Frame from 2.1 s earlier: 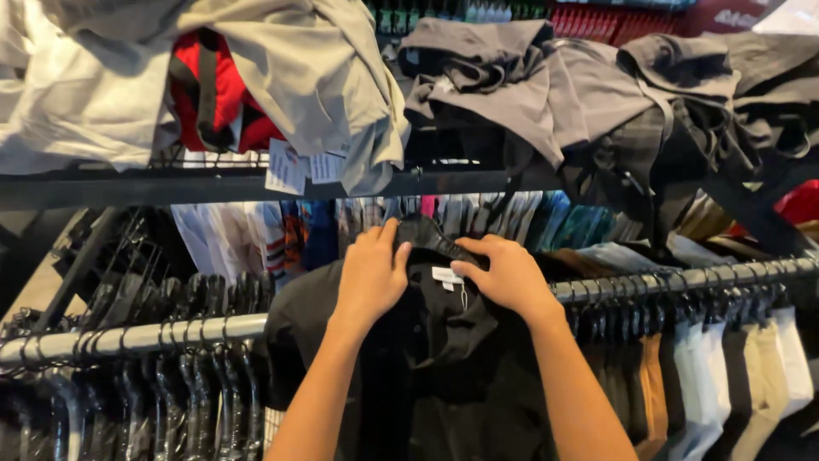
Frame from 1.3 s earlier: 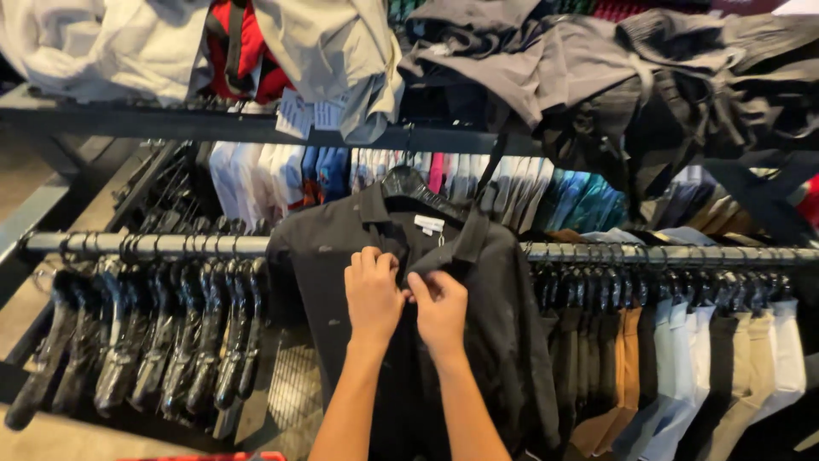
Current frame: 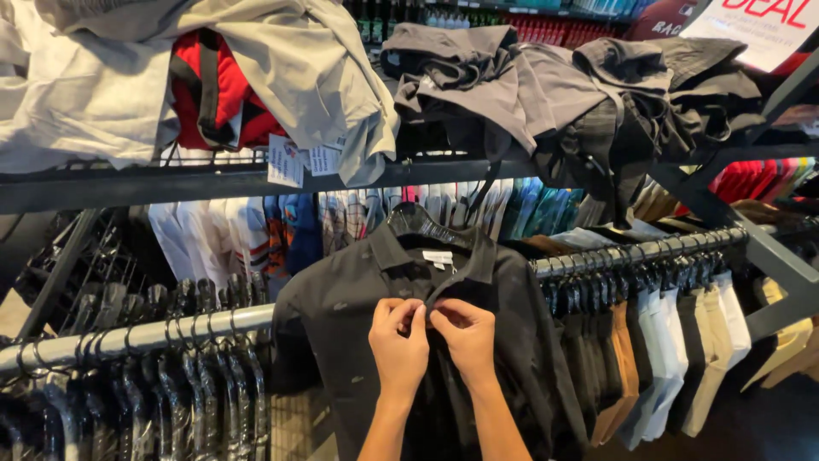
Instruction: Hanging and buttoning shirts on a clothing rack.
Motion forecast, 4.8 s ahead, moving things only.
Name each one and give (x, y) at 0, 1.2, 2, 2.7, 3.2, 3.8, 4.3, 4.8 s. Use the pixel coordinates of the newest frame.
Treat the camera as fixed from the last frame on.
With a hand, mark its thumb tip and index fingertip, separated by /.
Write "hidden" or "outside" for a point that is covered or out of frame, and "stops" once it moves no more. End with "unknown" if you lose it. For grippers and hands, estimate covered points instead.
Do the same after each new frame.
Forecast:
black polo shirt on a hanger: (425, 356) (450, 341) (450, 341) (447, 350) (460, 352) (453, 345) (448, 322) (455, 320)
left hand: (423, 311)/(423, 307) (435, 312)/(430, 300) (433, 305)/(428, 303) (426, 309)/(425, 305) (430, 286)/(432, 281) (438, 260)/(434, 256) (435, 262)/(435, 261) (436, 255)/(432, 265)
right hand: (435, 317)/(434, 307) (439, 304)/(444, 296) (441, 298)/(444, 297) (446, 308)/(446, 300) (465, 279)/(469, 262) (456, 262)/(456, 252) stops

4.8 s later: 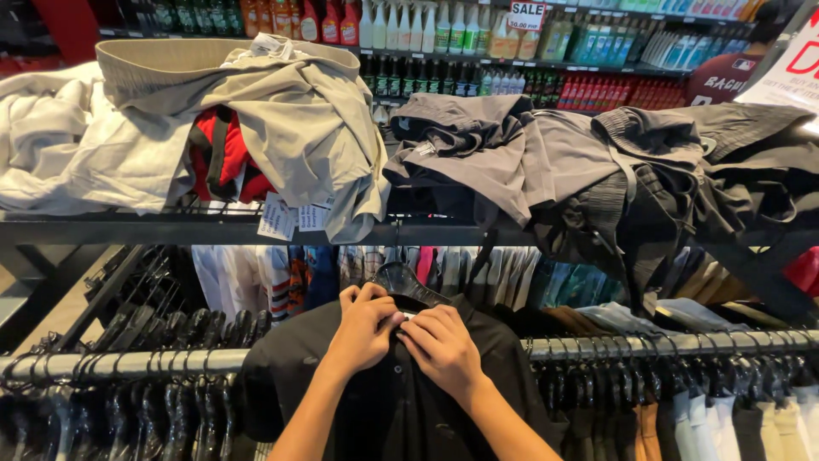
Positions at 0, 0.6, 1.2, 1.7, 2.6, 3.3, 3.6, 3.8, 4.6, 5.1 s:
black polo shirt on a hanger: (399, 397) (403, 427) (376, 435) (369, 430) (374, 428) (386, 431) (387, 436) (389, 435) (396, 421) (401, 421)
left hand: (399, 318)/(392, 329) (406, 324)/(400, 325) (391, 314)/(385, 312) (407, 313)/(395, 314) (402, 307)/(398, 327) stops
right hand: (402, 335)/(404, 327) (405, 325)/(406, 319) (404, 326)/(402, 327) (395, 323)/(390, 327) (383, 327)/(386, 320) (399, 326)/(393, 315) (395, 326)/(393, 317) (401, 322)/(399, 311) (404, 313)/(407, 313) (409, 316)/(412, 316)

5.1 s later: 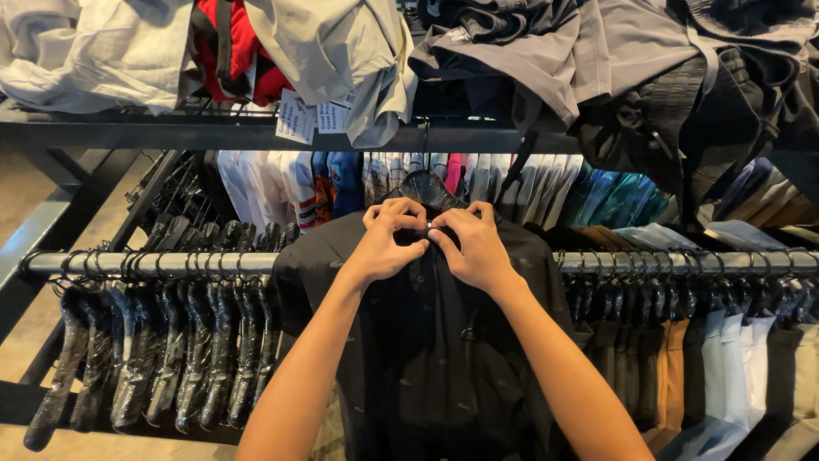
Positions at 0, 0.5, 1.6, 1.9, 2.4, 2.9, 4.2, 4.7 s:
black polo shirt on a hanger: (425, 336) (423, 339) (424, 333) (425, 337) (426, 372) (396, 434) (327, 409) (319, 413)
left hand: (432, 249)/(424, 243) (432, 251)/(424, 243) (383, 211)/(372, 199) (385, 208)/(374, 191) (343, 260)/(339, 249) (319, 343)/(309, 335) (356, 279)/(360, 246) (300, 311)/(307, 288)
right hand: (436, 236)/(438, 237) (435, 238)/(438, 238) (454, 219)/(464, 201) (454, 213)/(462, 189) (469, 249)/(468, 212) (433, 349)/(431, 330) (365, 317)/(377, 325) (333, 325)/(330, 311)

